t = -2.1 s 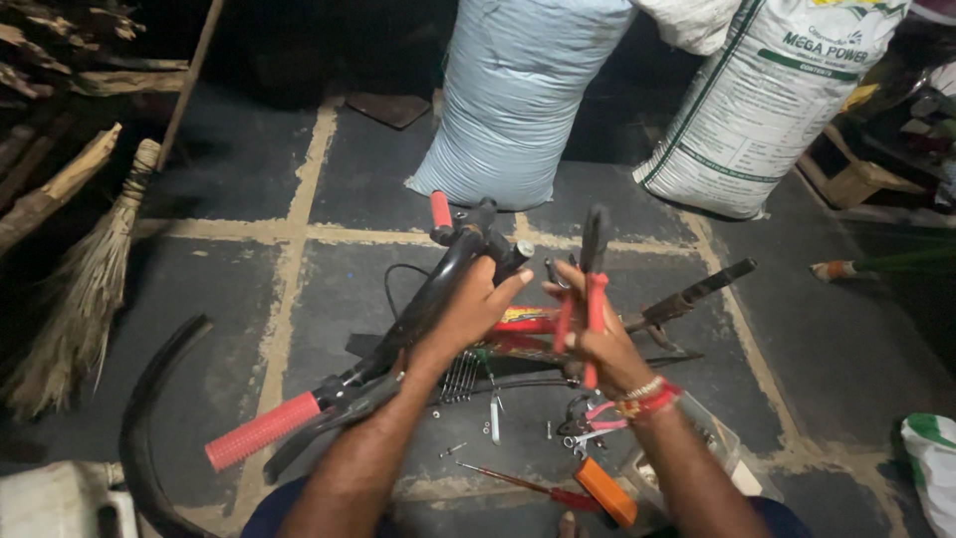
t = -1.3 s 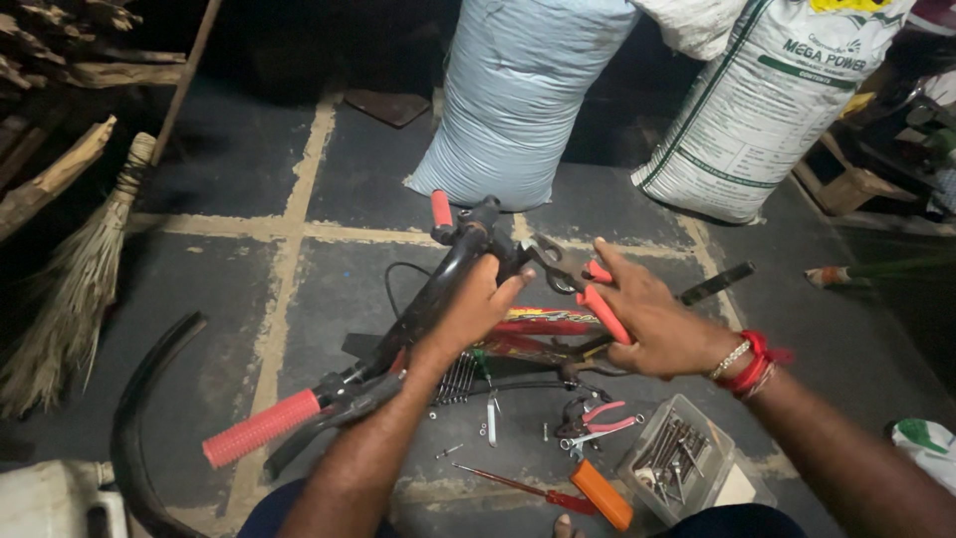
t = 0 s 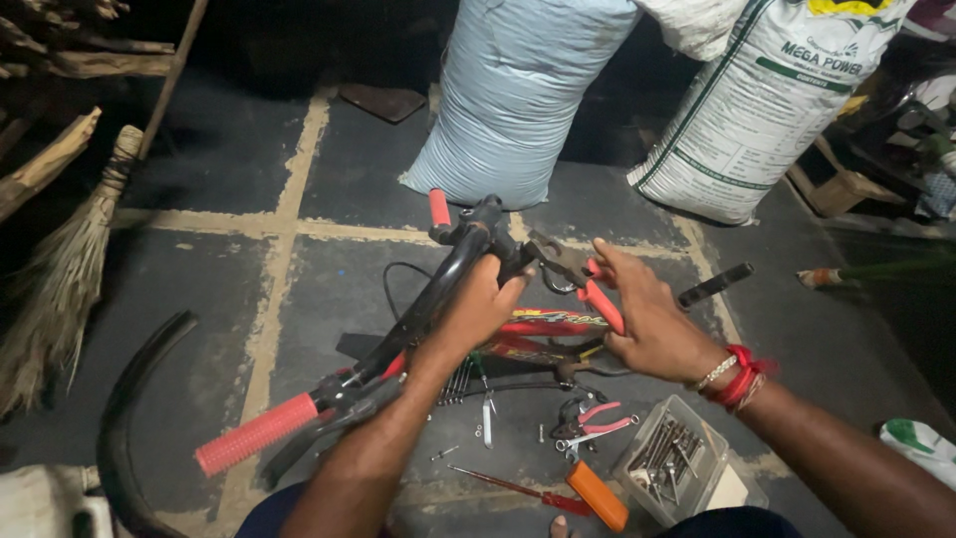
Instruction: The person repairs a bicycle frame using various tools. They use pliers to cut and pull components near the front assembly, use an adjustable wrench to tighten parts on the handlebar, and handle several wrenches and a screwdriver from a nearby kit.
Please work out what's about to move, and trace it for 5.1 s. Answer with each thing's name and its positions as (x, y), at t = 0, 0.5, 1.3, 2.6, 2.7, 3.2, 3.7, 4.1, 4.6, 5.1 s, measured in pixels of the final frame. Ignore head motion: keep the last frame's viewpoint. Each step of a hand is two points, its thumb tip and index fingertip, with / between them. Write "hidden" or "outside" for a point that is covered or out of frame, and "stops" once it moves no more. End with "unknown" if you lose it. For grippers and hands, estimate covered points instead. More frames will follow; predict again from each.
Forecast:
large red-handled pliers: (578, 272) (545, 312) (622, 275) (555, 261) (549, 257) (556, 273) (606, 274) (581, 278) (589, 263) (579, 265)
left hand: (533, 274)/(508, 276) (535, 278)/(505, 281) (533, 282)/(510, 286) (538, 282)/(523, 256) (534, 278)/(522, 262) (538, 281)/(532, 274) (530, 272)/(509, 265) (534, 279)/(510, 268) stops
right hand: (610, 335)/(602, 240) (576, 368)/(547, 280) (589, 329)/(593, 320) (538, 297)/(562, 272) (520, 311)/(564, 277) (530, 324)/(527, 309) (608, 355)/(581, 272) (599, 337)/(579, 276) (621, 327)/(596, 271) (621, 323)/(589, 275)

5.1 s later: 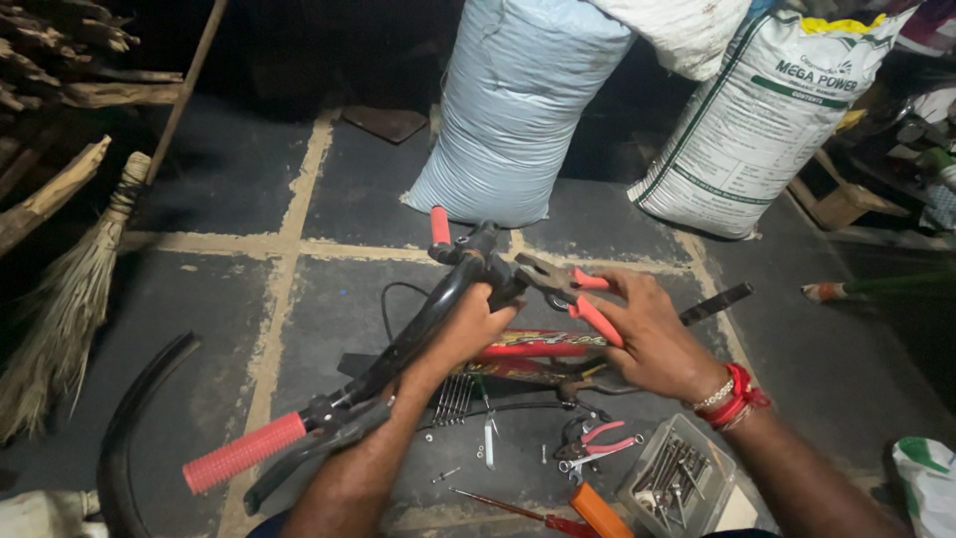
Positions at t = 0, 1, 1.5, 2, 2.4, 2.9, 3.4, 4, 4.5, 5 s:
large red-handled pliers: (569, 288) (572, 291) (572, 292) (573, 306) (579, 316) (572, 316) (576, 293) (572, 307) (600, 310) (594, 319)
red bicycle frame with handlebar: (502, 347) (504, 346) (506, 344) (516, 347) (528, 353) (532, 355) (540, 349) (532, 352) (523, 348) (524, 344)
left hand: (523, 307)/(500, 296) (521, 306)/(511, 293) (528, 299)/(509, 290) (525, 316)/(509, 325) (528, 333)/(500, 322) (523, 348)/(505, 346) (526, 354)/(498, 371) (528, 326)/(506, 327) (529, 316)/(513, 313) (519, 313)/(505, 305)
right hand: (611, 347)/(578, 298) (615, 348)/(582, 292) (589, 339)/(600, 265) (601, 352)/(596, 285) (611, 349)/(594, 289) (588, 321)/(574, 272) (581, 317)/(569, 261) (586, 336)/(576, 264) (595, 366)/(573, 310) (587, 375)/(580, 303)

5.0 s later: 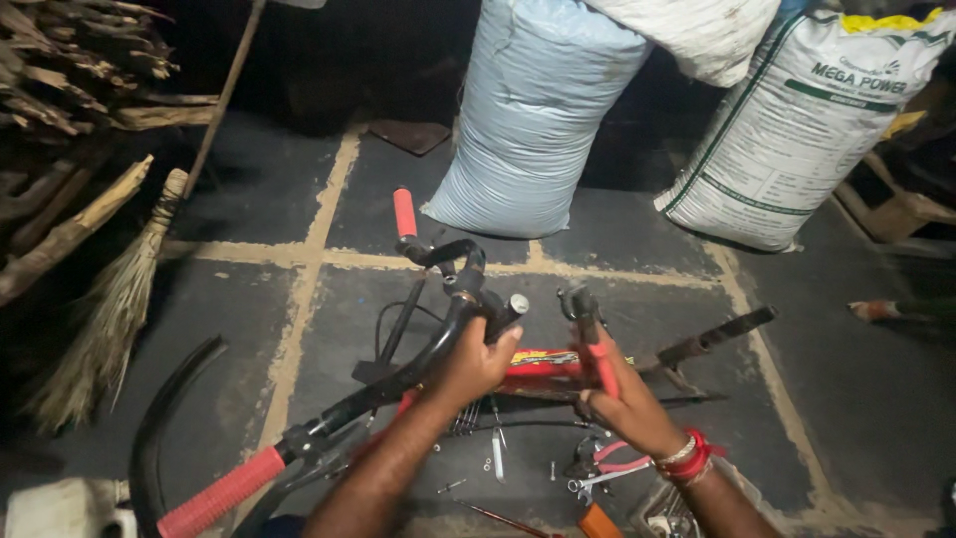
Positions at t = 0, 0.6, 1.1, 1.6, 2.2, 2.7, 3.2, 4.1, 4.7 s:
large red-handled pliers: (595, 342) (562, 328) (564, 329) (566, 328) (562, 315) (562, 307) (566, 315) stops
red bicycle frame with handlebar: (523, 365) (519, 374) (521, 376) (522, 374) (514, 365) (504, 365) (501, 375) stops
left hand: (518, 334)/(506, 325) (535, 348)/(506, 305) (548, 343)/(522, 329) (547, 336)/(525, 328) (523, 430)/(498, 399) (470, 323)/(431, 327) (467, 351)/(447, 350) (537, 334)/(515, 302) (493, 243)/(461, 236)
right hand: (586, 399)/(581, 325) (605, 366)/(588, 286) (609, 370)/(584, 292) (594, 360)/(584, 305) (586, 354)/(588, 301) (590, 352)/(584, 295) (597, 348)/(584, 289) (593, 344)/(582, 287) (582, 340)/(588, 288)

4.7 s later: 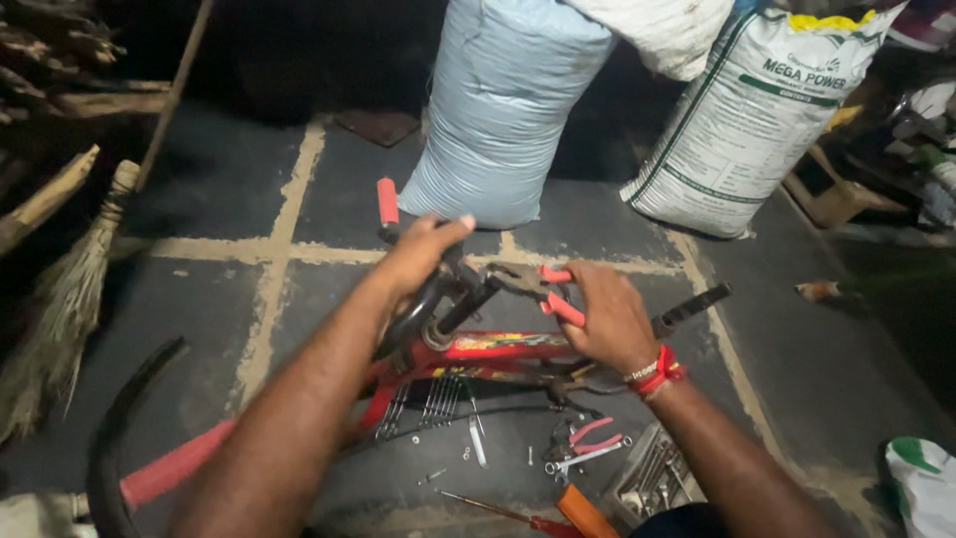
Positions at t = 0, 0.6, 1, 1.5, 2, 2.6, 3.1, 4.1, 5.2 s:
large red-handled pliers: (539, 288) (549, 299) (546, 295) (594, 283) (554, 310) (542, 317) (514, 306) stops
left hand: (473, 217)/(440, 212) (476, 253)/(488, 239) (477, 250)/(490, 235) (476, 240)/(484, 226) (483, 293)/(431, 276) (438, 288)/(431, 233) (439, 267)/(435, 216) (458, 277)/(463, 230) (463, 262)/(465, 217)
right hand: (562, 311)/(568, 260) (572, 317)/(569, 266) (572, 310)/(565, 254) (577, 339)/(561, 280) (535, 341)/(530, 311) (521, 342)/(519, 319) (505, 336)/(531, 303) (531, 350)/(501, 333) (508, 352)/(504, 306)

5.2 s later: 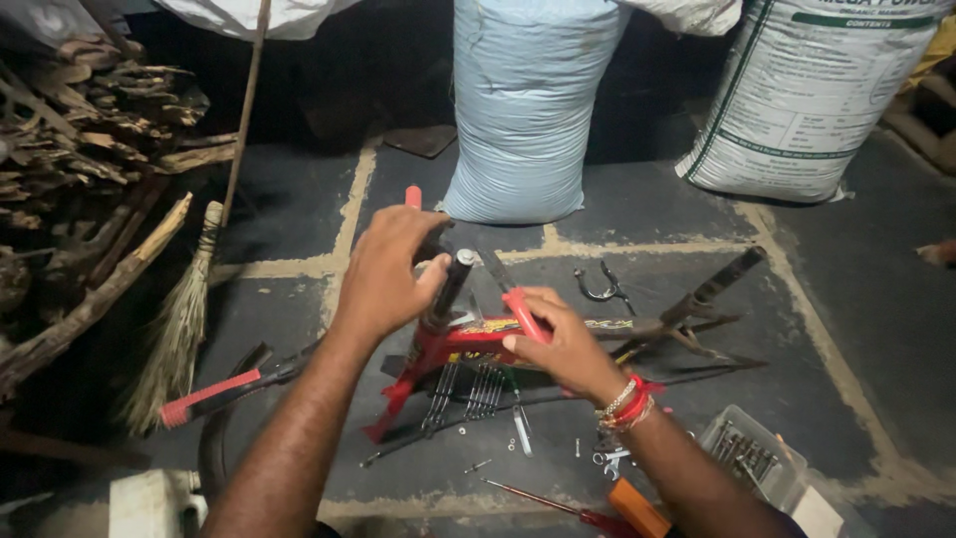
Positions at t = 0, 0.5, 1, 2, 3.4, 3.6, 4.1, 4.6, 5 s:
large red-handled pliers: (512, 296) (507, 275) (482, 275) (475, 307) (481, 302) (480, 302) (485, 299) (594, 255) (675, 389)
red bicycle frame with handlebar: (488, 333) (482, 339) (484, 336) (517, 328) (518, 327) (517, 327) (524, 324) (508, 328) (522, 327)
left hand: (444, 260)/(442, 218) (480, 330)/(450, 296) (482, 320)/(448, 304) (429, 240)/(442, 241) (439, 256)/(442, 249) (438, 243)/(428, 225) (442, 254)/(425, 226) (457, 272)/(463, 241) (455, 271)/(461, 233)
right hand: (509, 344)/(506, 300) (493, 323)/(494, 288) (484, 328)/(487, 286) (494, 364)/(453, 332) (505, 342)/(440, 318) (511, 337)/(440, 321) (518, 332)/(461, 324) (594, 300)/(599, 227) (681, 411)/(676, 380)

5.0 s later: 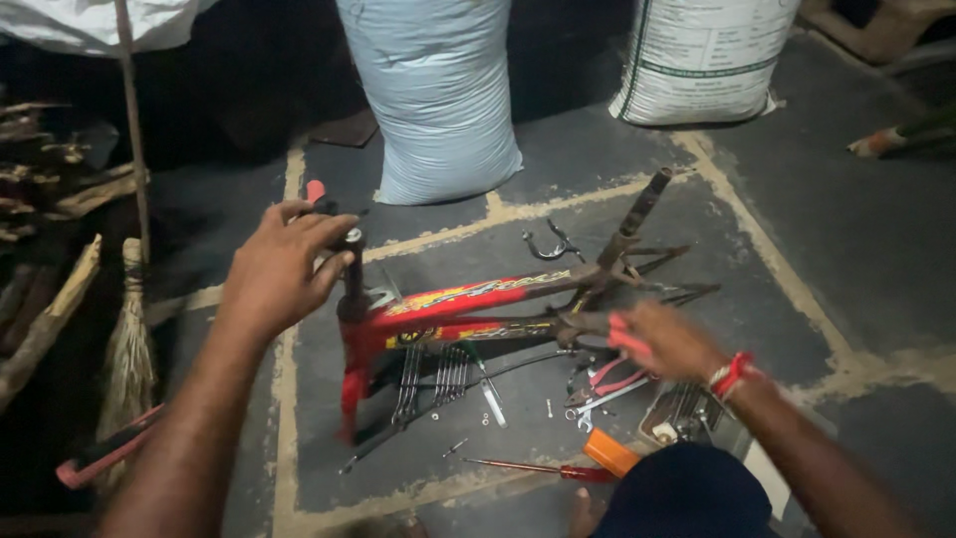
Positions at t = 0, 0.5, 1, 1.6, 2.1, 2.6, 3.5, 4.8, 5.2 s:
large red-handled pliers: (615, 333) (588, 405) (574, 399) stops
red bicycle frame with handlebar: (435, 303) (439, 305) (435, 307) (438, 307) (421, 320) (413, 337) (407, 346) (347, 351) (348, 349)
rusty pipe wrench: hidden hidden hidden hidden hidden (552, 305) (388, 270) (472, 310) (456, 350)
left hand: (349, 261)/(350, 220) (345, 265)/(345, 224) (344, 265)/(346, 226) (353, 245)/(353, 222) (360, 251)/(359, 226) (398, 361)/(385, 310) (365, 305)/(373, 278) (256, 323)/(220, 280) (250, 322)/(218, 281)
right hand: (627, 353)/(619, 324) (599, 422)/(596, 390) (603, 416)/(612, 395) (646, 417)/(668, 405) (762, 380)/(809, 396) (564, 229)/(602, 232) (401, 316)/(405, 291) (484, 327)/(489, 336) (478, 368)/(479, 340)

